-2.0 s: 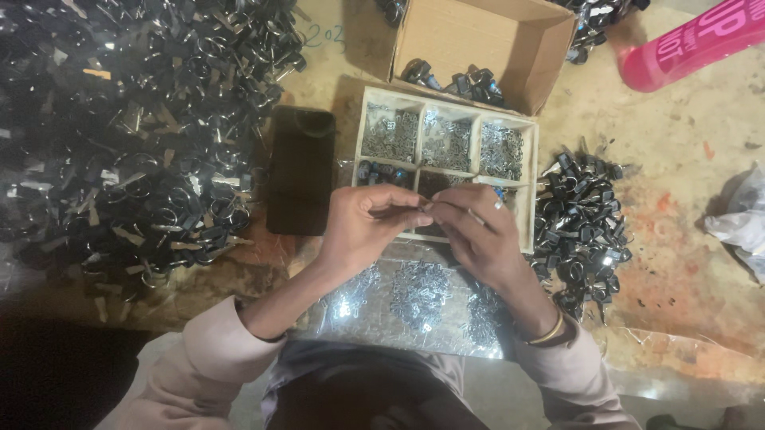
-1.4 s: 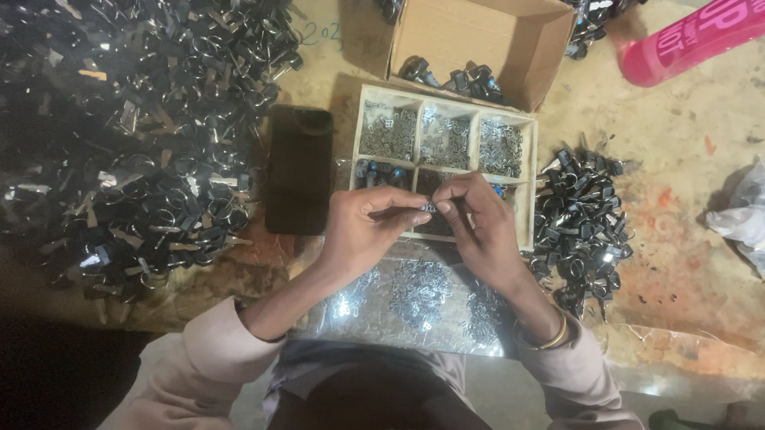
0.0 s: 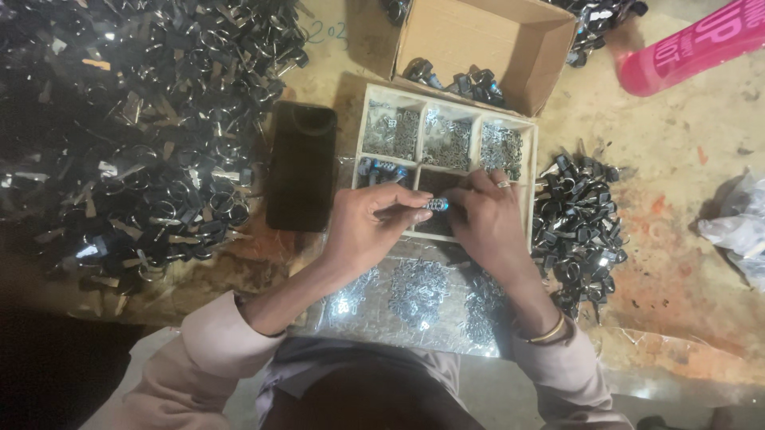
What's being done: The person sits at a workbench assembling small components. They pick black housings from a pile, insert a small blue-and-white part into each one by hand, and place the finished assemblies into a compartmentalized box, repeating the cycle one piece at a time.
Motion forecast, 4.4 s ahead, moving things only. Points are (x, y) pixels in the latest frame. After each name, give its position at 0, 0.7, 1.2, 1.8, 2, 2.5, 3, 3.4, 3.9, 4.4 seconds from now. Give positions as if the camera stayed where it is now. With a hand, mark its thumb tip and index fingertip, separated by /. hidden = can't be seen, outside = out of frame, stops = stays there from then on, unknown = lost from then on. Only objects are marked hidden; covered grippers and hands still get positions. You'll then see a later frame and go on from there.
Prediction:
small metal lock cylinder with blue end: (435, 204) (431, 206) (425, 207) (432, 206) (432, 205) (430, 207) (433, 202) (437, 199) (380, 326) (388, 331)
left hand: (423, 212)/(426, 200) (419, 215)/(422, 202) (420, 215)/(423, 201) (418, 215)/(422, 201) (418, 214)/(421, 201) (419, 215)/(421, 201) (420, 212)/(424, 200) (426, 205)/(427, 191) (368, 335)/(366, 315) (377, 345)/(374, 325)
right hand: (453, 206)/(448, 196) (448, 203)/(448, 190) (445, 218)/(437, 199) (446, 210)/(444, 197) (450, 199)/(453, 190) (445, 206)/(442, 196) (478, 201)/(469, 164) (475, 269)/(484, 264) (437, 353)/(440, 337) (430, 347)/(426, 331)

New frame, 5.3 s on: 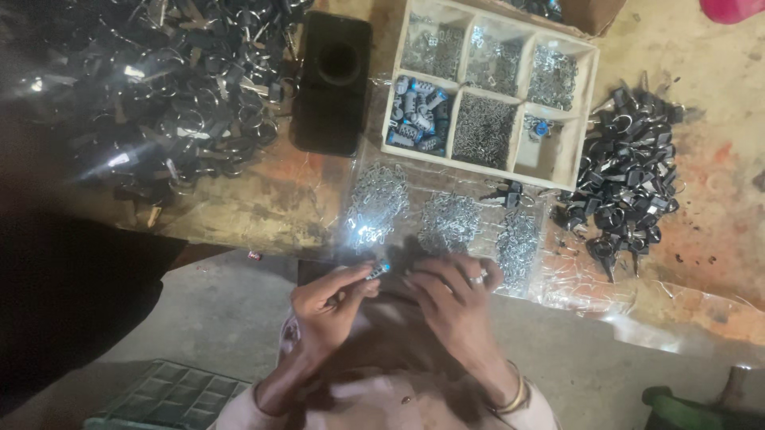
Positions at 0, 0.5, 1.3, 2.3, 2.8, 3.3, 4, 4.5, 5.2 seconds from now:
small metal lock cylinder with blue end: (378, 271) (416, 273) (426, 297) (414, 273) (389, 268) (407, 272) (436, 296) (406, 274) (420, 274)
left hand: (369, 284)/(366, 266) (404, 286)/(406, 268) (416, 310)/(415, 296) (405, 284)/(405, 266) (376, 278)/(377, 264) (392, 284)/(395, 267) (417, 305)/(422, 292) (391, 287)/(394, 270) (405, 282)/(408, 264)
right hand: (413, 286)/(412, 273) (448, 286)/(447, 278) (466, 301)/(493, 286) (438, 293)/(432, 268) (405, 282)/(406, 257) (445, 284)/(444, 273) (461, 298)/(461, 285) (455, 295)/(477, 273) (431, 286)/(438, 275)

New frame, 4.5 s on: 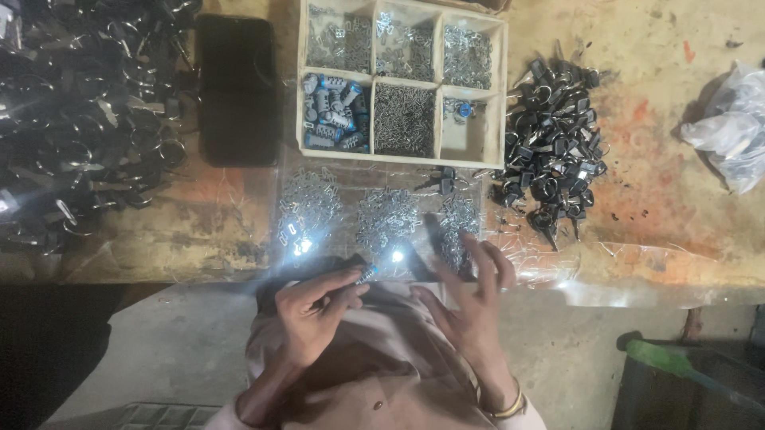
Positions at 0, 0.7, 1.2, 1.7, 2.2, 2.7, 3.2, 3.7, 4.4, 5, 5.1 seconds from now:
small metal lock cylinder with blue end: (367, 274) (378, 273) (376, 274) (366, 269) (373, 268) (380, 299) (374, 282) (373, 286) (370, 299) hidden hidden
black-headed keys on a ring: (443, 180) (443, 180) (443, 180) (443, 180) (443, 180) (443, 180) (453, 257) (403, 279) (396, 295) hidden hidden
left hand: (354, 290)/(354, 272) (366, 283)/(366, 264) (357, 285)/(361, 272) (359, 282)/(358, 265) (359, 285)/(362, 272) (382, 305)/(379, 286) (368, 282)/(367, 273) (369, 287)/(367, 275) (369, 302)/(365, 287) (391, 348)/(390, 321) (395, 349)/(394, 320)
right hand: (416, 288)/(434, 262) (391, 283)/(396, 271) (402, 286)/(401, 269) (395, 281)/(397, 274) (383, 287)/(400, 263) (400, 255)/(402, 241) (447, 264)/(453, 246) (400, 287)/(400, 273) (394, 302)/(396, 289) (527, 212)/(536, 194) (542, 202)/(555, 181)

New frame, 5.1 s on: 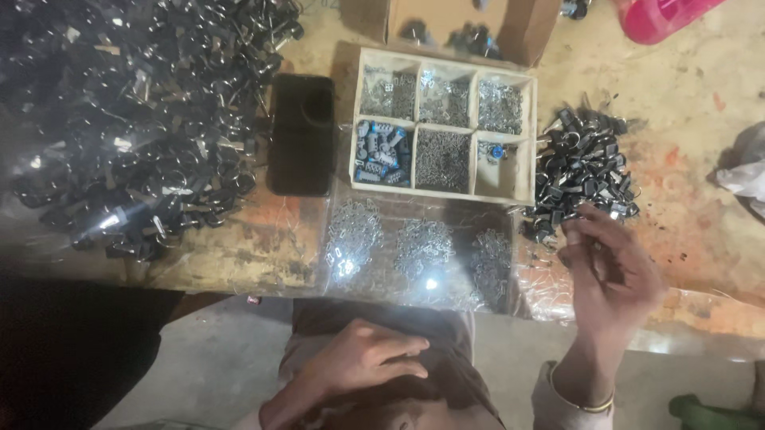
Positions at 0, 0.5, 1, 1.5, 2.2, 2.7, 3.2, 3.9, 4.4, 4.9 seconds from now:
black-headed keys on a ring: hidden hidden hidden (569, 252) (600, 253) (478, 218) (469, 215) stops
small metal lock cylinder with blue end: hidden hidden hidden hidden hidden (395, 168) (386, 166) (410, 162) (427, 162) (430, 164)
left hand: (423, 377)/(423, 348) (390, 278)/(392, 265) (379, 173)/(377, 154) (379, 176)/(371, 166) (377, 174)/(372, 166) (395, 175)/(393, 163) (385, 171)/(384, 160) (410, 171)/(414, 153) (422, 173)/(429, 152) (423, 175)/(428, 154)
right hand: (572, 239)/(584, 219) (586, 247)/(592, 240) (602, 221)/(611, 216) (546, 240)/(555, 237) (578, 235)/(591, 250) (472, 229)/(477, 214) (485, 209)/(483, 194) (463, 183)/(462, 168) (453, 170)/(448, 157) (455, 170)/(450, 154)

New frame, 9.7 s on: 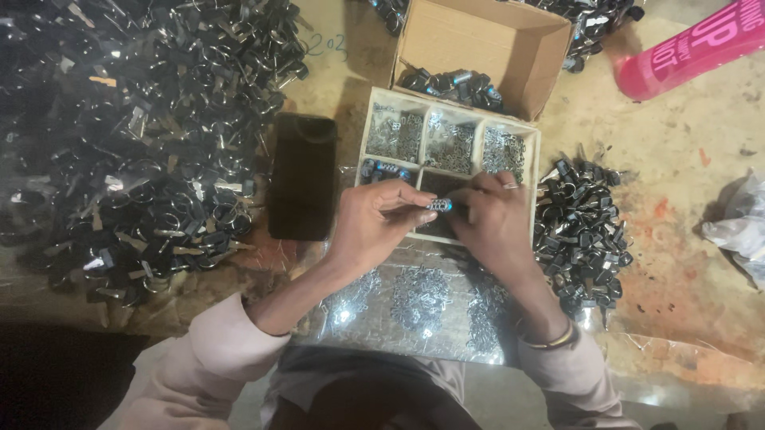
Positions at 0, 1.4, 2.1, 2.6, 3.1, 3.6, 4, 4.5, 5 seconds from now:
small metal lock cylinder with blue end: (439, 204) (437, 205) (435, 207) (434, 205) (434, 229) (368, 356) (382, 350) (396, 341) (401, 344)
left hand: (429, 214)/(427, 204) (427, 215)/(425, 205) (424, 219)/(423, 207) (425, 215)/(424, 203) (417, 242)/(416, 225) (361, 372)/(358, 344) (374, 364)/(371, 345) (388, 355)/(385, 336) (389, 360)/(390, 347)
right hand: (451, 210)/(451, 197) (458, 195)/(465, 188) (450, 203)/(467, 165) (480, 198)/(478, 172) (472, 284)/(474, 262) (434, 375)/(448, 342) (441, 371)/(437, 356) (415, 353)/(421, 344) (411, 358)/(417, 346)

